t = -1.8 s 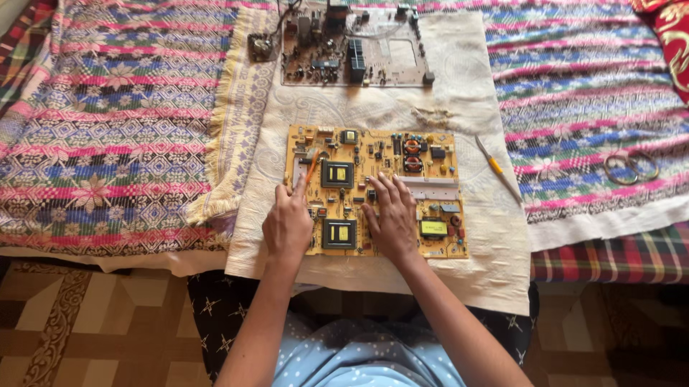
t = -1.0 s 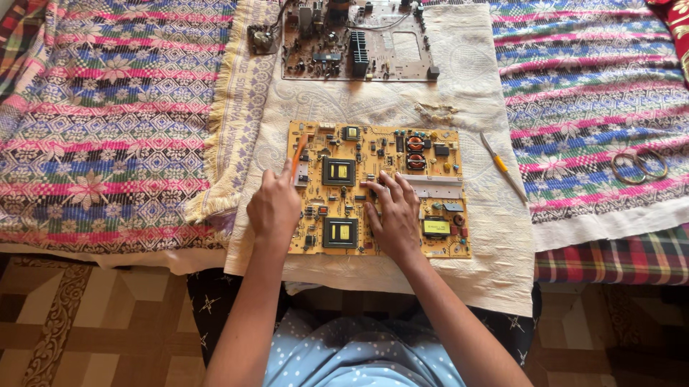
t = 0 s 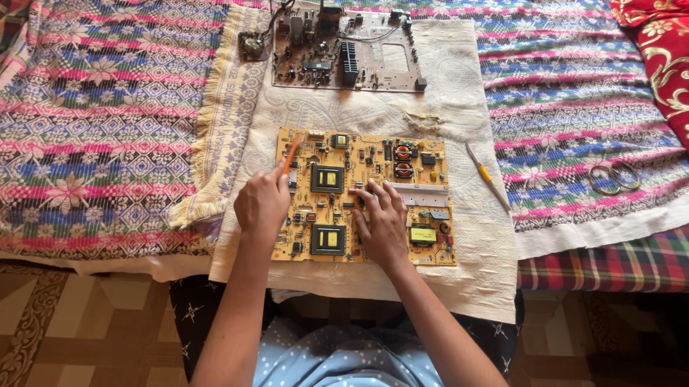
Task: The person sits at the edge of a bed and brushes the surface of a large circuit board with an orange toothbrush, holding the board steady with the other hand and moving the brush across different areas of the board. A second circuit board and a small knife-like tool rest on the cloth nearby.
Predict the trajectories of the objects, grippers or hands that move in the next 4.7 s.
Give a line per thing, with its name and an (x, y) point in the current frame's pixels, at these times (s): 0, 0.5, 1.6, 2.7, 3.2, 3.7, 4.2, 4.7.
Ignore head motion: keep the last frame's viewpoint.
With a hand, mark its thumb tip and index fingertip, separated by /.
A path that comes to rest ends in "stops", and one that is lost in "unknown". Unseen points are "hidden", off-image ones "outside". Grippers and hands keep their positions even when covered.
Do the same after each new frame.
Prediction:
orange toothbrush: (287, 163) (295, 164) (304, 164) (307, 164) (309, 168) (325, 172) (305, 166) (313, 161)
left hand: (283, 180)/(279, 166) (290, 181)/(286, 165) (297, 182)/(296, 167) (300, 178)/(300, 164) (304, 181)/(305, 164) (306, 185)/(319, 172) (296, 177)/(300, 162) (302, 174)/(299, 170)

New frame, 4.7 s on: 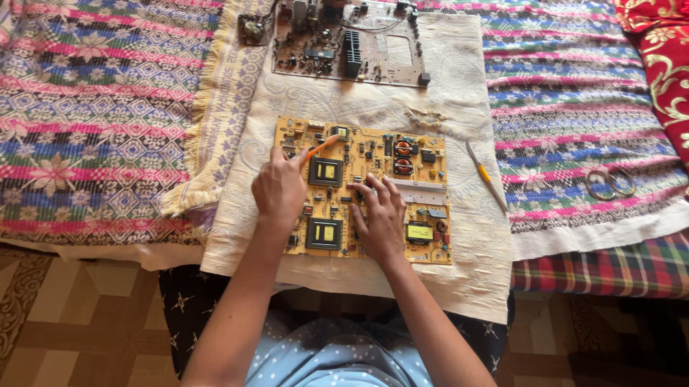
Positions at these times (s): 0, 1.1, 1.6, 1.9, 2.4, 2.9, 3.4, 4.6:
orange toothbrush: (310, 153) (320, 166) (297, 165) (314, 174) (314, 179) (296, 195) (283, 195) (326, 161)
left hand: (299, 165)/(296, 161) (309, 179)/(314, 170) (283, 176)/(287, 167) (303, 187)/(306, 179) (303, 191)/(306, 182) (278, 206)/(282, 198) (263, 207)/(267, 198) (320, 192)/(311, 158)

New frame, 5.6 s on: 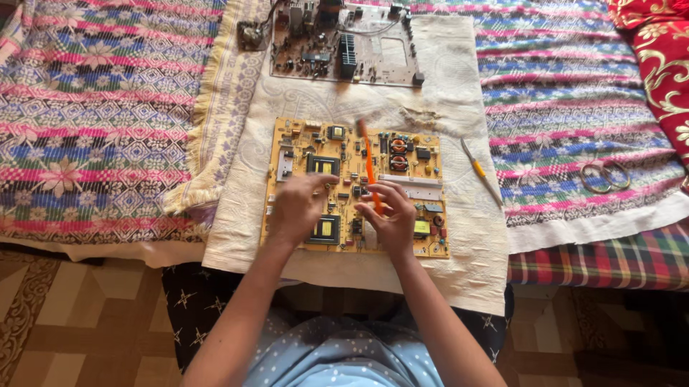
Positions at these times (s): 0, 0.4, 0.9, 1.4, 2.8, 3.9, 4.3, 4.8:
orange toothbrush: (369, 164) (370, 186) (356, 196) (354, 193) (351, 196) (368, 199) (376, 197) (382, 197)
left hand: (330, 193)/(335, 180) (302, 182)/(300, 165) stops
right hand: (358, 204)/(366, 188) (388, 199)/(389, 187) (375, 207)/(374, 200) (386, 201)/(380, 194) (375, 201)/(375, 200) (395, 190)/(401, 199) (420, 192)/(416, 208) (426, 195)/(421, 209)

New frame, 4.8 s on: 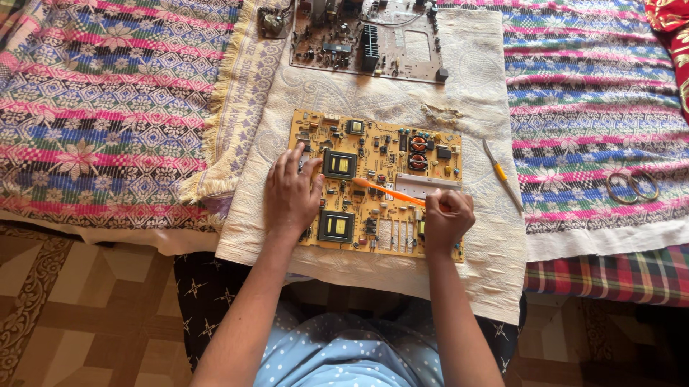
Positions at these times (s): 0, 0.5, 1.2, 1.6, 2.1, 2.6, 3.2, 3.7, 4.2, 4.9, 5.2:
orange toothbrush: (395, 195) (408, 184) (387, 172) (390, 164) (390, 165) (396, 172) (403, 168) (405, 169) (414, 164) (418, 169) (420, 175)
right hand: (440, 195)/(435, 209) (443, 185)/(440, 198) (399, 194)/(401, 179) (400, 187)/(401, 172) (398, 188)/(401, 172) (409, 194)/(408, 179) (413, 191)/(415, 176) (414, 192)/(416, 176) (417, 188)/(423, 173) (422, 193)/(426, 178) (421, 200)/(427, 183)

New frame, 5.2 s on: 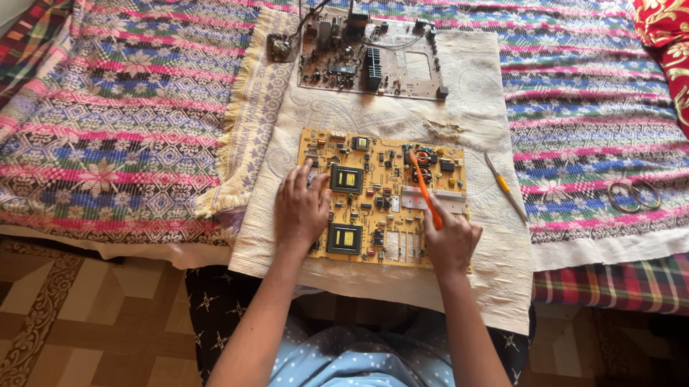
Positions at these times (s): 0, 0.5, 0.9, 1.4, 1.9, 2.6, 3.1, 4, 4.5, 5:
orange toothbrush: (424, 188) (424, 187) (420, 204) (413, 201) (405, 201) (420, 213) (427, 216) (447, 200) (461, 203) (485, 212)
right hand: (426, 212)/(431, 196) (426, 210)/(431, 194) (423, 235)/(430, 216) (415, 224)/(420, 209) (409, 229)/(413, 211) (423, 240)/(429, 224) (437, 240)/(439, 227) (469, 219)/(468, 212) (482, 223)/(482, 218) (501, 236)/(505, 230)

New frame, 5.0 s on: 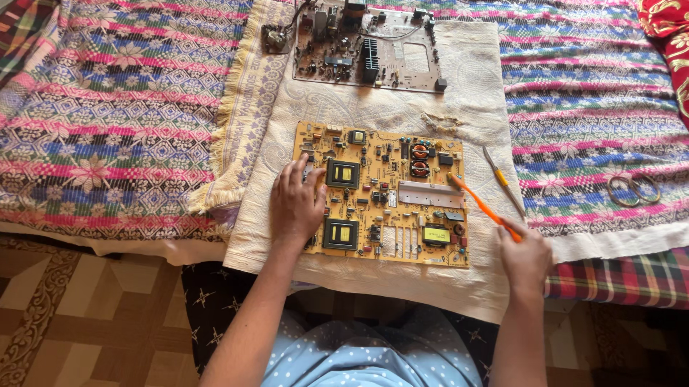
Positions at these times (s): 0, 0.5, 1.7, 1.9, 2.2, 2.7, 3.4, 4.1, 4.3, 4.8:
orange toothbrush: (483, 206) (462, 188) (470, 189) (467, 185) (467, 194) (445, 188) (436, 193) (428, 176) stops
right hand: (499, 230)/(503, 224) (464, 212)/(469, 195) (474, 216)/(478, 199) (469, 213)/(475, 195) (470, 220)/(476, 207) (442, 213)/(451, 194) (436, 216)/(443, 201) (428, 200)/(434, 186) stops

